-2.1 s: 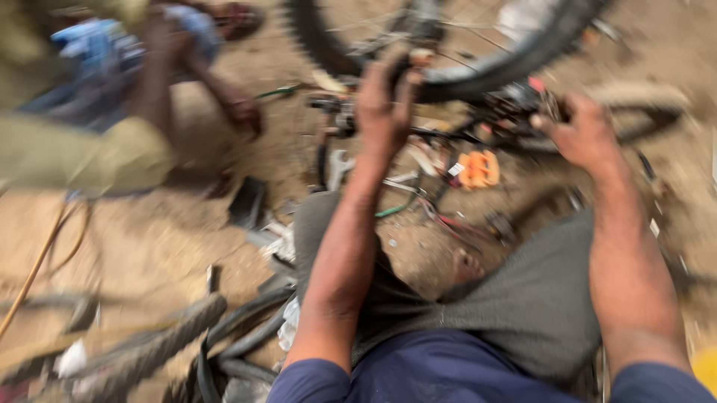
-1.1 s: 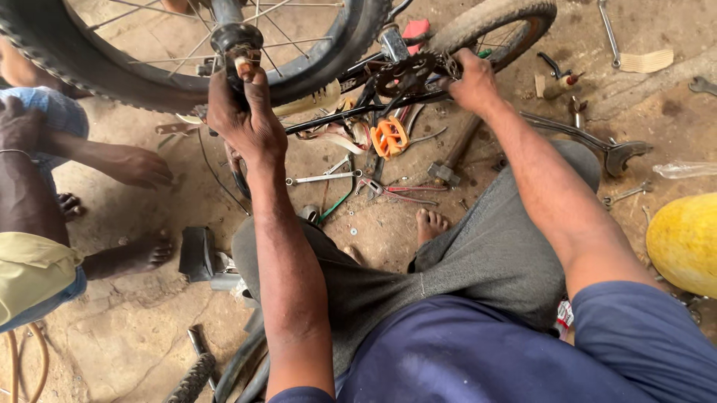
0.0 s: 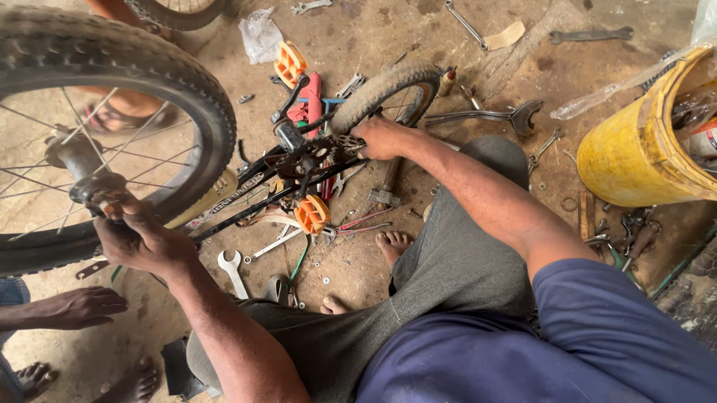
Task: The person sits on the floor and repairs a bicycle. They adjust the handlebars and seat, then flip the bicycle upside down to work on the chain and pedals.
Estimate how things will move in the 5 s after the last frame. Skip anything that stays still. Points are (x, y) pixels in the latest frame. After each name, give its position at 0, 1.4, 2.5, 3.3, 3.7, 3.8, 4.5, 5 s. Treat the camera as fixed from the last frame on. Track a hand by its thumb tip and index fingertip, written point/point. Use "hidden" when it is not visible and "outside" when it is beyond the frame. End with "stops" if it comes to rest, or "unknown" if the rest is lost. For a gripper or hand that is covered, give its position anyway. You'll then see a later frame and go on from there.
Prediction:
small black bicycle with orange pedals: (263, 170) (260, 175) (236, 201) (239, 202) (241, 201) (240, 202) (247, 200) (241, 205)
dark metal bicycle chain: (351, 143) (356, 120) (296, 122) (297, 134) (289, 137) (290, 136) (324, 108) (363, 101)
left hand: (124, 206)/(133, 203) (263, 180)/(258, 179) (283, 170)/(275, 168) (295, 160)/(289, 154) (292, 161)/(287, 159) (293, 161)/(287, 158) (298, 160)/(293, 158) (289, 159)/(285, 159)
right hand: (362, 155)/(362, 143) (322, 94)/(328, 99) (300, 133)/(291, 131) (304, 143)/(291, 134) (292, 150)/(279, 140) (292, 148)/(281, 139) (334, 115)/(327, 103) (367, 99)/(362, 94)

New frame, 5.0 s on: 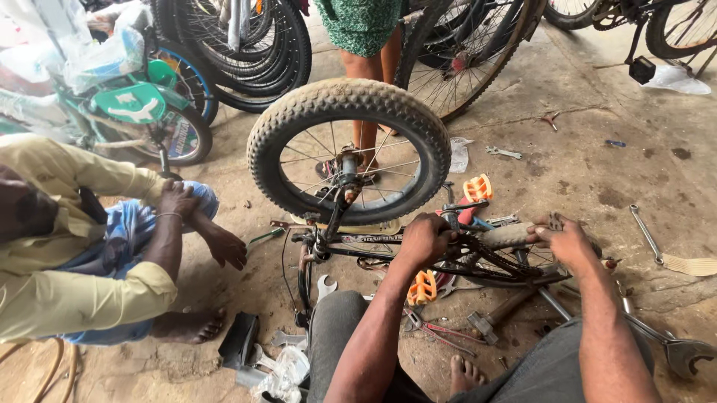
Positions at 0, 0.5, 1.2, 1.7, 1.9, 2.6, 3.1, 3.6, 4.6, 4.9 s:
dark metal bicycle chain: (538, 229) (504, 238) (538, 232) (490, 225) (492, 225) (487, 236) (503, 236) (518, 227) stops
left hand: (454, 233)/(449, 231) (449, 245)/(446, 236) (451, 243)/(448, 234) (451, 244)/(450, 235) (445, 244)/(448, 232) (432, 248)/(426, 236) (445, 240)/(443, 230) (452, 233)/(454, 220) (445, 239)/(446, 228) (460, 239)/(457, 220)
right hand: (537, 229)/(532, 223) (516, 244)/(512, 231) (534, 235)/(533, 224) (479, 229)/(472, 230) (482, 230)/(479, 229) (499, 235)/(494, 231) (501, 232)/(496, 227) (509, 235)/(512, 228) (496, 236)/(497, 229) (495, 233)/(498, 224)

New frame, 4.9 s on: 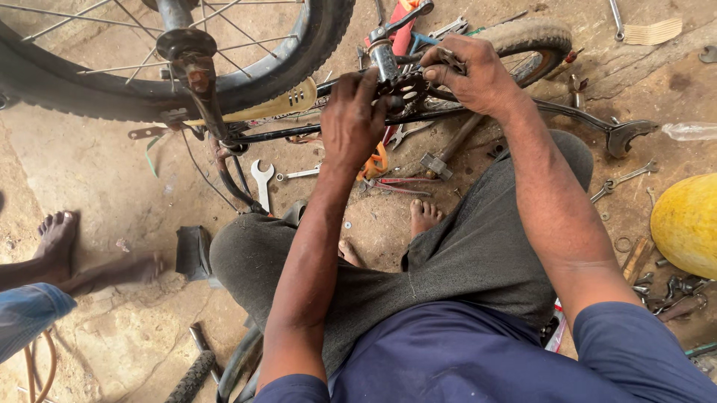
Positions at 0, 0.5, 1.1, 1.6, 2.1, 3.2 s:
small black bicycle with orange pedals: (320, 112) (324, 107) (316, 109) (332, 94) (346, 89) (351, 96)
dark metal bicycle chain: (444, 60) (449, 50) (451, 44) (432, 43) (428, 31) (334, 191)
left hand: (384, 97)/(375, 72) (383, 88)/(379, 65) (369, 99)/(365, 88) (374, 123)/(366, 119) (129, 85)/(116, 78) (317, 188)/(313, 189)
right hand: (423, 77)/(426, 63) (420, 64)/(424, 54) (427, 50)/(426, 46) (423, 51)/(426, 44) (415, 44)/(412, 38) (347, 204)/(346, 201)

